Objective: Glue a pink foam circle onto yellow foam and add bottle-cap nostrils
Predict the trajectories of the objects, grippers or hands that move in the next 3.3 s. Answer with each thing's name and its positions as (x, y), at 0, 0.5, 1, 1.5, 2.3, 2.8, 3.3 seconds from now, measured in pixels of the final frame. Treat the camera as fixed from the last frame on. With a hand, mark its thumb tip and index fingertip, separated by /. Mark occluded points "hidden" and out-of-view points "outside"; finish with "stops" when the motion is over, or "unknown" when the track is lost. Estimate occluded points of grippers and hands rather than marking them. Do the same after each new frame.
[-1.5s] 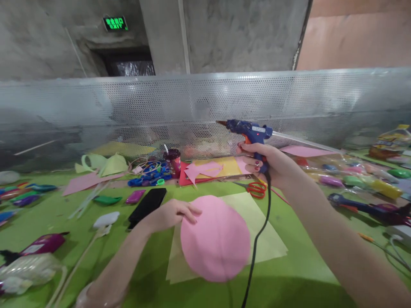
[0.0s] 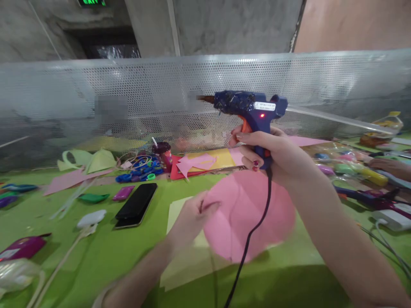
blue hot glue gun: (252, 110) (258, 108) (253, 111) (235, 144) (217, 192) (214, 198) (210, 196)
pink foam circle: (247, 215) (245, 248) (245, 233) (192, 179) (193, 181) (195, 185) (194, 185)
left hand: (218, 206)/(218, 207) (219, 213)/(218, 213) (220, 211)/(222, 211) (177, 184)/(165, 168) (183, 188)/(184, 178) (184, 189)/(186, 184) (184, 186)/(186, 183)
right hand: (239, 137)/(242, 139) (242, 136)/(245, 136) (237, 140)/(239, 139) (231, 171)/(229, 164) (216, 203)/(219, 199) (213, 206)/(218, 207) (210, 203)/(217, 206)

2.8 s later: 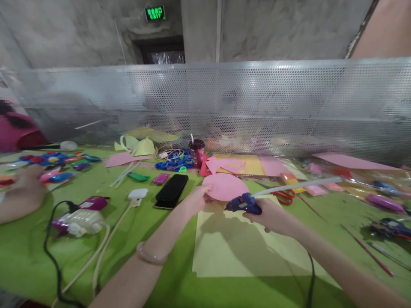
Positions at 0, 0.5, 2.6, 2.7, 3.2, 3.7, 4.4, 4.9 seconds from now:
blue hot glue gun: (245, 204) (241, 202) (263, 236) (261, 238) (260, 226) (249, 200) (250, 202) (258, 211)
right hand: (245, 212)/(248, 214) (241, 208)/(246, 214) (271, 243)/(266, 246) (275, 246)/(266, 248) (274, 234)/(266, 237) (257, 208)/(255, 210) (256, 209)/(256, 213) (271, 219)/(267, 221)

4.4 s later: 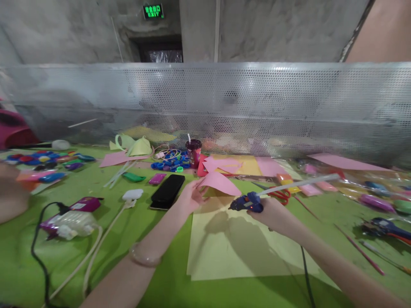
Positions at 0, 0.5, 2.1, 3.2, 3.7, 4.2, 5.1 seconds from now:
blue hot glue gun: (247, 203) (254, 211) (263, 216) (265, 211) (272, 223) (281, 237) (265, 202)
right hand: (252, 210)/(253, 213) (267, 219)/(263, 221) (271, 224)/(270, 227) (276, 219)/(270, 219) unknown

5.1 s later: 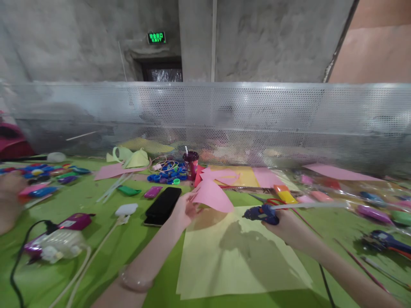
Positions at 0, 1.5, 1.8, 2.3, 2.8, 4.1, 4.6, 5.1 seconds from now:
blue hot glue gun: (262, 215) (293, 261) (283, 247) (288, 253) (282, 236) (280, 195) (301, 197) (305, 199)
pink foam circle: (212, 195) (211, 196) (211, 197) (212, 197) (211, 197) (211, 196) (241, 188) (240, 221)
left hand: (197, 195)/(200, 186) (195, 196)/(200, 187) (195, 195)/(200, 187) (194, 195)/(201, 188) (194, 195)/(200, 188) (199, 194)/(203, 184) (208, 190)/(208, 173) (217, 214)/(220, 198)
right hand: (266, 220)/(265, 222) (312, 269)/(301, 273) (294, 255)/(293, 263) (306, 267)/(299, 271) (290, 244)/(295, 255) (279, 205)/(296, 216) (296, 192)/(286, 196) (297, 200)/(280, 201)

